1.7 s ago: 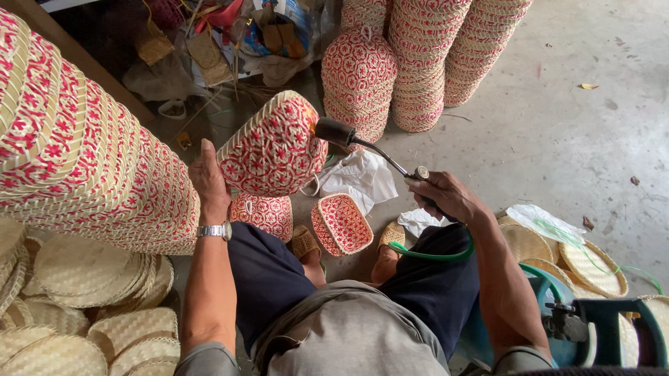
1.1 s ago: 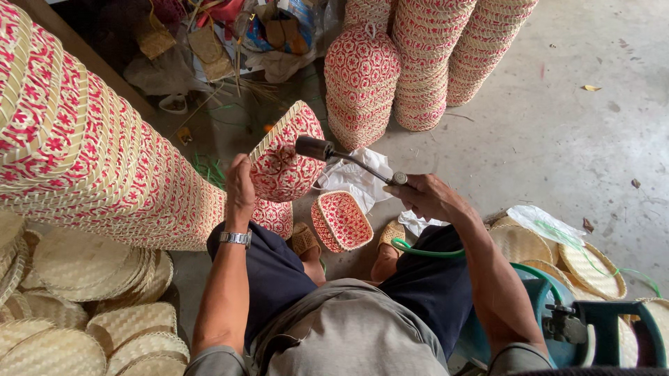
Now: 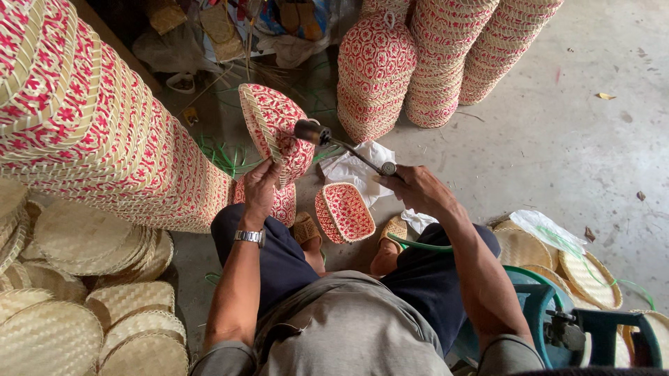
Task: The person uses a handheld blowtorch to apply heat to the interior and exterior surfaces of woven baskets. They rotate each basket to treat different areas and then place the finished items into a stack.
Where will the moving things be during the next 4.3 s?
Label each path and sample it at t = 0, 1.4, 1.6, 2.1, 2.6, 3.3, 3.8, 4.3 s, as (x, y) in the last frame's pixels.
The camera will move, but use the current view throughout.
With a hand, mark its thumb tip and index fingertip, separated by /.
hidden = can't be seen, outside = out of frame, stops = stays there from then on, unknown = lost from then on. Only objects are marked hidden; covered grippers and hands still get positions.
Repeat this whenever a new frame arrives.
gas blowtorch with green hose: (366, 162) (384, 165) (385, 163) (400, 157) (390, 159) (393, 138) (351, 127) (391, 118)
red-patterned woven basket with loop handle: (277, 134) (265, 122) (267, 126) (269, 124) (278, 129) (275, 118) (294, 129) (326, 141)
left hand: (279, 163)/(287, 162) (217, 161)/(226, 149) (215, 161)/(223, 148) (206, 149)/(214, 141) (266, 159)/(266, 156) (287, 188)/(291, 181) (300, 204)/(307, 195) (369, 208)/(356, 181)
right hand: (380, 180)/(396, 193) (394, 186)/(408, 200) (398, 181)/(413, 201) (415, 175)/(424, 193) (406, 177)/(424, 198) (402, 158)/(414, 175) (358, 153)/(378, 156) (374, 143)/(384, 155)

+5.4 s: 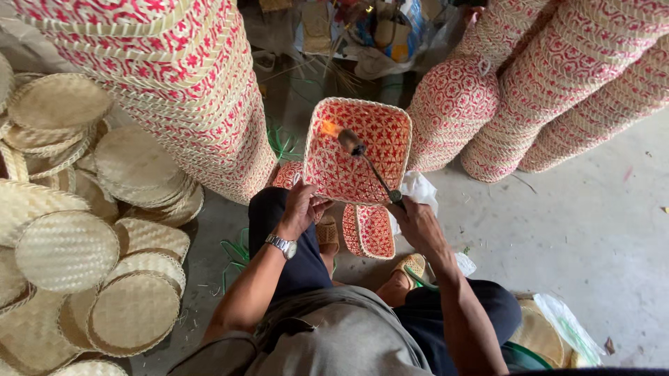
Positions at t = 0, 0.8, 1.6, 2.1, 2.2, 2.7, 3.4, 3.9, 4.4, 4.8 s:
gas blowtorch with green hose: (383, 182) (384, 165) (410, 169) (374, 178) (379, 182) (400, 183) (413, 193) (431, 190) (441, 180) (426, 178)
red-patterned woven basket with loop handle: (358, 151) (351, 147) (350, 137) (367, 134) (365, 132) (343, 108) (334, 106) (346, 117) (355, 131) (370, 140)
left hand: (316, 185)/(320, 177) (318, 184)/(315, 167) (323, 182)/(316, 164) (336, 182)/(329, 159) (333, 176)/(326, 155) (312, 157)/(297, 132) (312, 160)/(293, 137) (309, 159)/(303, 136) (310, 166)/(310, 144) (324, 168)/(324, 154)
right hand: (388, 207)/(394, 205) (390, 191)/(396, 193) (407, 193)/(411, 199) (383, 201)/(387, 207) (386, 205)/(391, 211) (402, 207)/(407, 215) (415, 215)/(423, 231) (431, 213)/(435, 230) (440, 203)/(444, 222) (421, 201)/(427, 214)

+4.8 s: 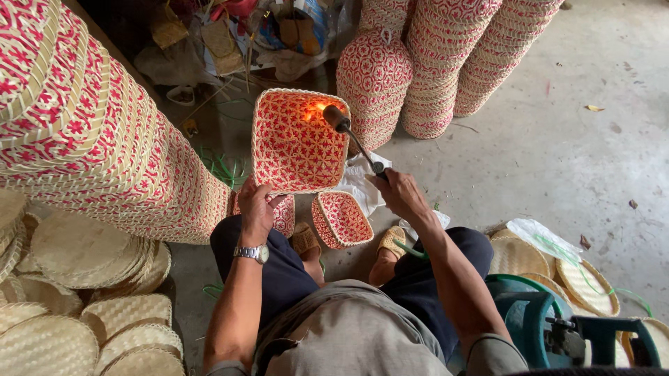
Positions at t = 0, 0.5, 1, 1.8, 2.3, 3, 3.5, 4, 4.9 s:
gas blowtorch with green hose: (367, 157) (344, 161) (347, 188) (363, 132) (370, 125) (359, 122) (358, 121) (356, 134) (351, 135)
red-patterned woven basket with loop handle: (301, 141) (314, 143) (318, 147) (323, 181) (320, 159) (261, 172) (253, 149) (253, 149) (263, 197)
left hand: (270, 183)/(266, 169) (280, 185)/(280, 177) (278, 185)/(278, 174) (291, 195)/(280, 182) (306, 202)/(308, 209) (264, 174)/(250, 163) (274, 121)/(246, 99) unknown
right hand: (370, 180)/(382, 190) (356, 184)/(363, 190) (363, 206)/(376, 212) (355, 169)/(363, 166) (360, 156)/(368, 154) (352, 148)/(356, 150) (349, 145)/(355, 145) (350, 155)/(356, 155) (348, 156)/(353, 153)

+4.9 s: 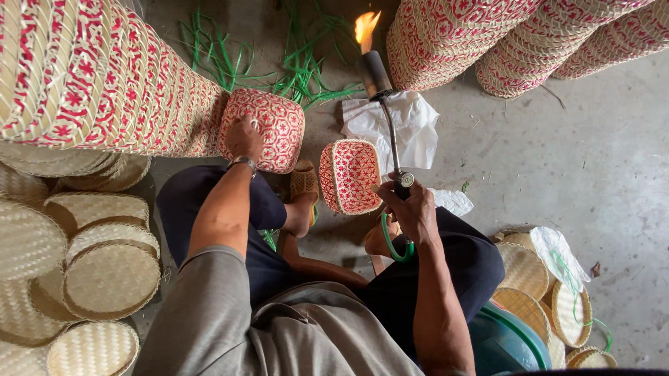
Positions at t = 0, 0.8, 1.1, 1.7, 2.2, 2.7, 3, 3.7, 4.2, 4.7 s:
gas blowtorch with green hose: (395, 157) (388, 152) (390, 152) (432, 198) (415, 243) (406, 269) (413, 277) (448, 283) stops
red-patterned woven basket with loop handle: (349, 176) (349, 176) (349, 176) (325, 117) (290, 112) (279, 113) (275, 111) (264, 102) (271, 100) (268, 74)
left hand: (252, 125)/(250, 123) (273, 134)/(245, 104) (335, 187)/(332, 173) (322, 131)/(322, 128) (233, 150)/(242, 148) (206, 160)/(206, 136) (194, 154)/(195, 131) (144, 136)/(174, 125) (159, 162)/(191, 143) (169, 157)/(203, 133)
right hand: (379, 190)/(387, 179) (378, 188)/(386, 182) (378, 188)/(388, 186) (433, 227)/(433, 239) (427, 280)/(436, 286) (427, 308)/(434, 306) (436, 315)/(442, 311) (463, 322)/(461, 328) (467, 325)/(464, 331) (465, 320)/(461, 326)

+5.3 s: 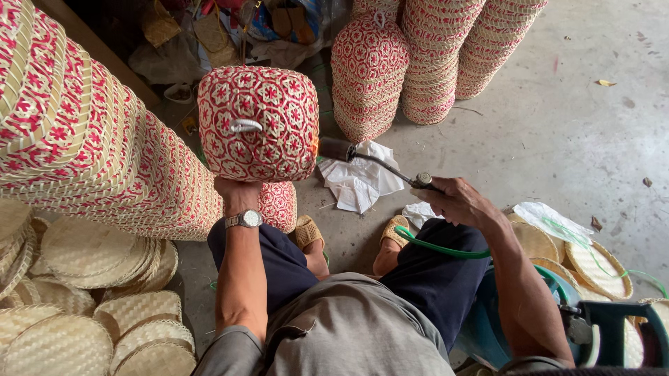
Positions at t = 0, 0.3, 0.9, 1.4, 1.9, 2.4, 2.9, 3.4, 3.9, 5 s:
gas blowtorch with green hose: (397, 173) (390, 179) (405, 162) (407, 161) (408, 158) (396, 162) (404, 160) (375, 159) (377, 183) (392, 149)
red-patterned woven basket with loop handle: (258, 123) (255, 113) (262, 117) (265, 130) (272, 140) (279, 141) (280, 139) (293, 139) (277, 128) (276, 126)
left hand: (217, 163)/(231, 139) (221, 160)/(232, 139) (204, 143)/(217, 122) (191, 137)/(204, 135) (209, 139)/(216, 138) (221, 135)/(231, 144) (226, 136)/(239, 141) (256, 142)/(266, 146) (232, 145)/(239, 135) (221, 135)/(227, 133)
right hand: (418, 189)/(426, 201) (410, 193)/(424, 207) (421, 184)/(435, 205) (425, 182)/(438, 203) (423, 177)/(438, 197) (417, 178)/(432, 196) (415, 176)/(433, 194) (395, 178)/(413, 188) (397, 197)/(409, 199) (412, 171)/(424, 186)

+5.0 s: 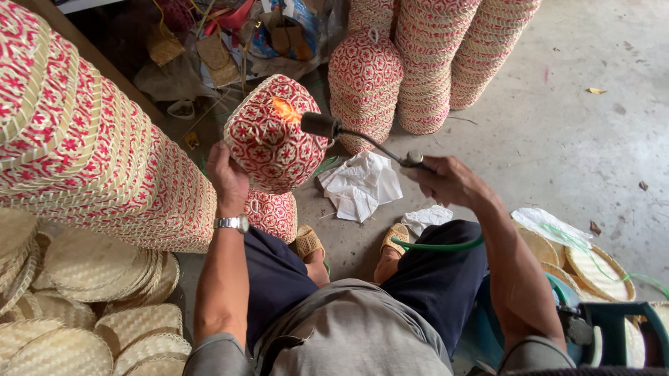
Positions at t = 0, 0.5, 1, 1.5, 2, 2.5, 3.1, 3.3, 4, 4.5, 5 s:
gas blowtorch with green hose: (388, 153) (397, 160) (400, 164) (402, 153) (393, 139) (349, 128) (387, 139) (386, 135) (396, 138) (356, 182) (353, 181)
red-patterned woven basket with loop handle: (276, 134) (270, 133) (267, 125) (275, 136) (272, 132) (305, 138) (304, 146) (317, 150) (341, 187) (331, 158) (307, 136)
left hand: (224, 144)/(229, 142) (213, 156)/(220, 145) (214, 153)/(221, 138) (269, 158)/(269, 158) (305, 188)/(308, 178) (334, 202)/(336, 196) (347, 201)/(348, 192) (369, 196)/(367, 182) (301, 177)/(292, 185) (294, 183)/(294, 174) (288, 180)/(284, 179)
right hand: (408, 173)/(420, 187) (415, 178)/(431, 197) (417, 183)/(423, 198) (417, 173)/(429, 187) (402, 161)/(417, 172) (356, 155)/(372, 160) (372, 167)/(384, 180) (369, 164)/(381, 175) (395, 167)/(406, 174) (366, 201)/(379, 201) (364, 197)/(383, 201)

